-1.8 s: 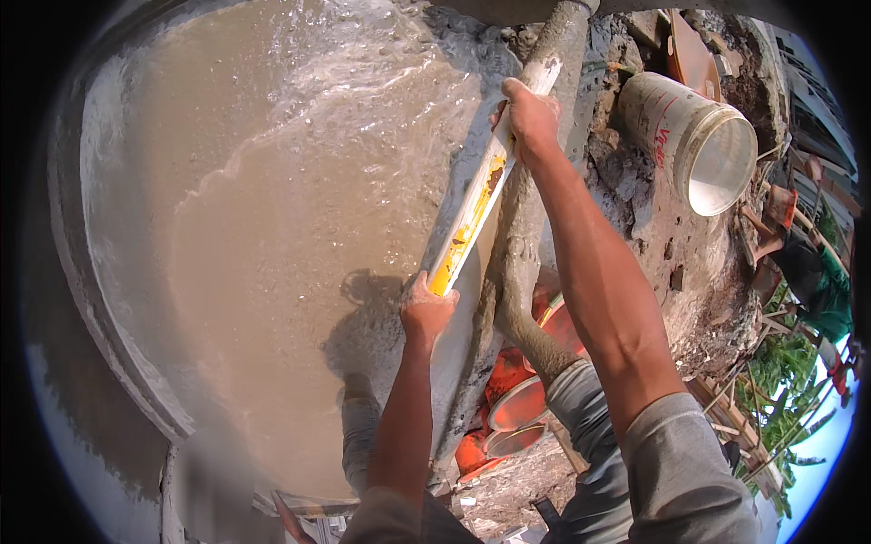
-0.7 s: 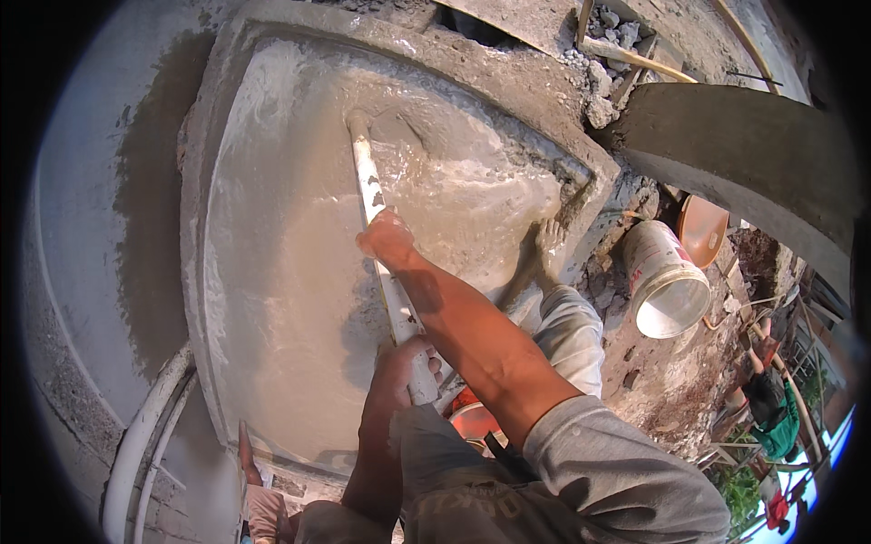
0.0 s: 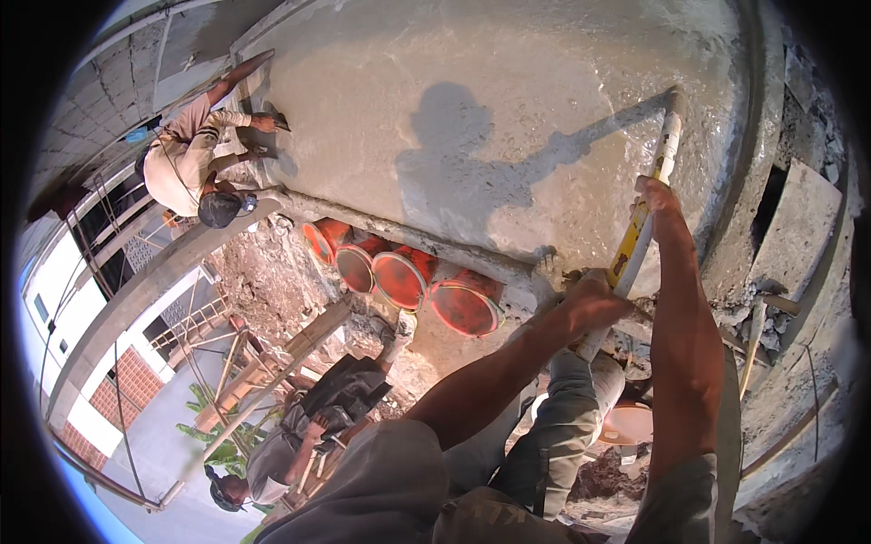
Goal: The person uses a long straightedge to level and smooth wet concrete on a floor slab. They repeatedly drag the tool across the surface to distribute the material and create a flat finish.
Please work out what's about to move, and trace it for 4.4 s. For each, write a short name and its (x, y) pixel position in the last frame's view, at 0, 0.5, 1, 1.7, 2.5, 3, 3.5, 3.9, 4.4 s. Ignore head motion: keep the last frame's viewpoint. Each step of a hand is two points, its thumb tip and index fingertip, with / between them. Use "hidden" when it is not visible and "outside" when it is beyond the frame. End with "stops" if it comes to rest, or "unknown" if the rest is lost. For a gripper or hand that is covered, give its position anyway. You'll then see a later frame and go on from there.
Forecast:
hoe with white and yellow handle: (642, 218) (656, 231) (678, 252) (758, 155) (702, 303) (551, 329) (678, 304) (744, 174) (774, 190)
left hand: (626, 304)/(609, 296) (678, 331)/(663, 325) (651, 372)/(643, 364) (744, 260)/(736, 254) (678, 419)/(663, 412) (468, 396)/(466, 383) (587, 386)/(588, 367) (729, 286)/(723, 274) (775, 295)/(774, 290)
right hand: (639, 178)/(636, 182) (649, 201)/(655, 207) (668, 222)/(677, 216) (740, 71)/(744, 79) (696, 231)/(703, 230) (567, 294)/(572, 296) (699, 242)/(694, 244) (753, 104)/(757, 117) (752, 98)/(756, 107)

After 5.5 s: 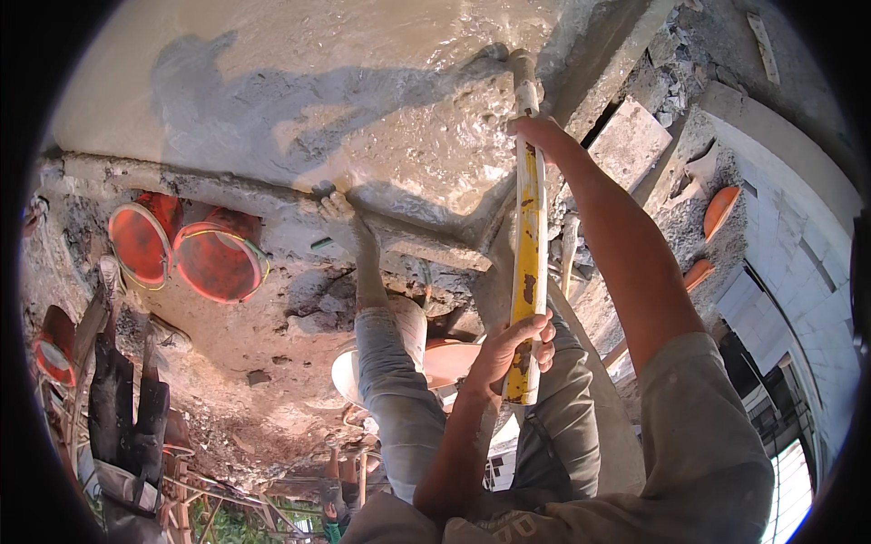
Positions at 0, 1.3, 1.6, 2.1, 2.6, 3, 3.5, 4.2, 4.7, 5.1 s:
hoe with white and yellow handle: (531, 204) (580, 150) (561, 160) (498, 244) (449, 278) (339, 284) (591, 139) (529, 198) (493, 279) (440, 295)
left hand: (543, 322)/(551, 313) (572, 243)/(559, 239) (552, 286)/(541, 282) (502, 400)/(483, 391) (427, 451)/(402, 435) (200, 383)/(193, 371) (580, 253)/(574, 248) (551, 343)/(548, 338) (508, 400)/(500, 398) (405, 463)/(397, 446)
right hand: (507, 131)/(514, 134) (588, 61)/(586, 66) (558, 92)/(560, 98) (480, 190)/(479, 192) (448, 199)/(450, 204) (280, 279)/(290, 274) (593, 63)/(591, 68) (513, 134)/(523, 134) (475, 216)/(479, 220) (446, 226)/(456, 231)

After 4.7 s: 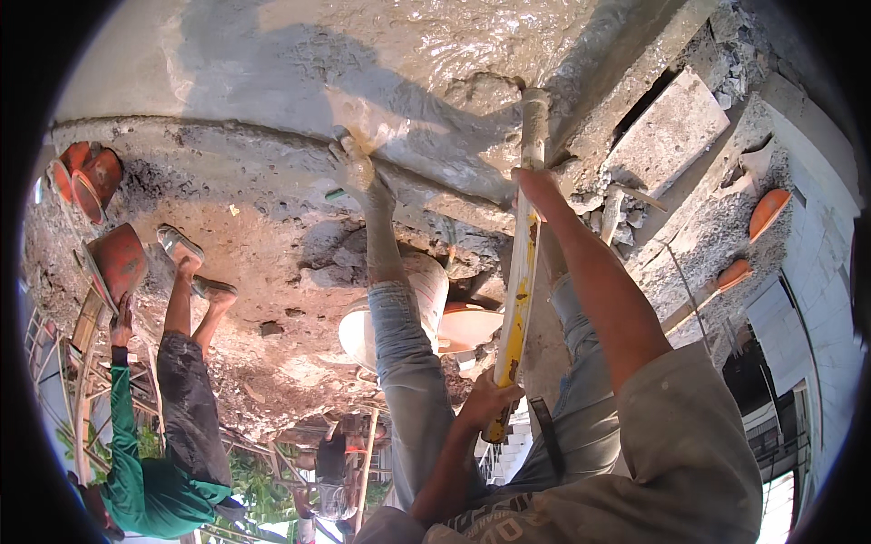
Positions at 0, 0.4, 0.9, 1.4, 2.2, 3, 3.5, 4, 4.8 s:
hoe with white and yellow handle: (525, 245) (458, 256) (551, 142) (556, 200) (510, 249) (407, 187) (548, 224) (469, 232) (632, 104)
left hand: (520, 386)/(512, 382) (387, 445)/(384, 423) (398, 268)/(383, 251) (556, 350)/(548, 348) (512, 397)/(503, 392) (259, 307)/(248, 295) (522, 367)/(509, 360) (409, 399)/(402, 391) (602, 213)/(590, 213)
right hand: (514, 171)/(518, 176) (476, 177)/(489, 184) (575, 81)/(576, 88) (547, 131)/(556, 134) (501, 180)/(514, 181) (375, 171)/(411, 157) (538, 169)/(548, 177) (478, 169)/(496, 170) (650, 4)/(651, 16)

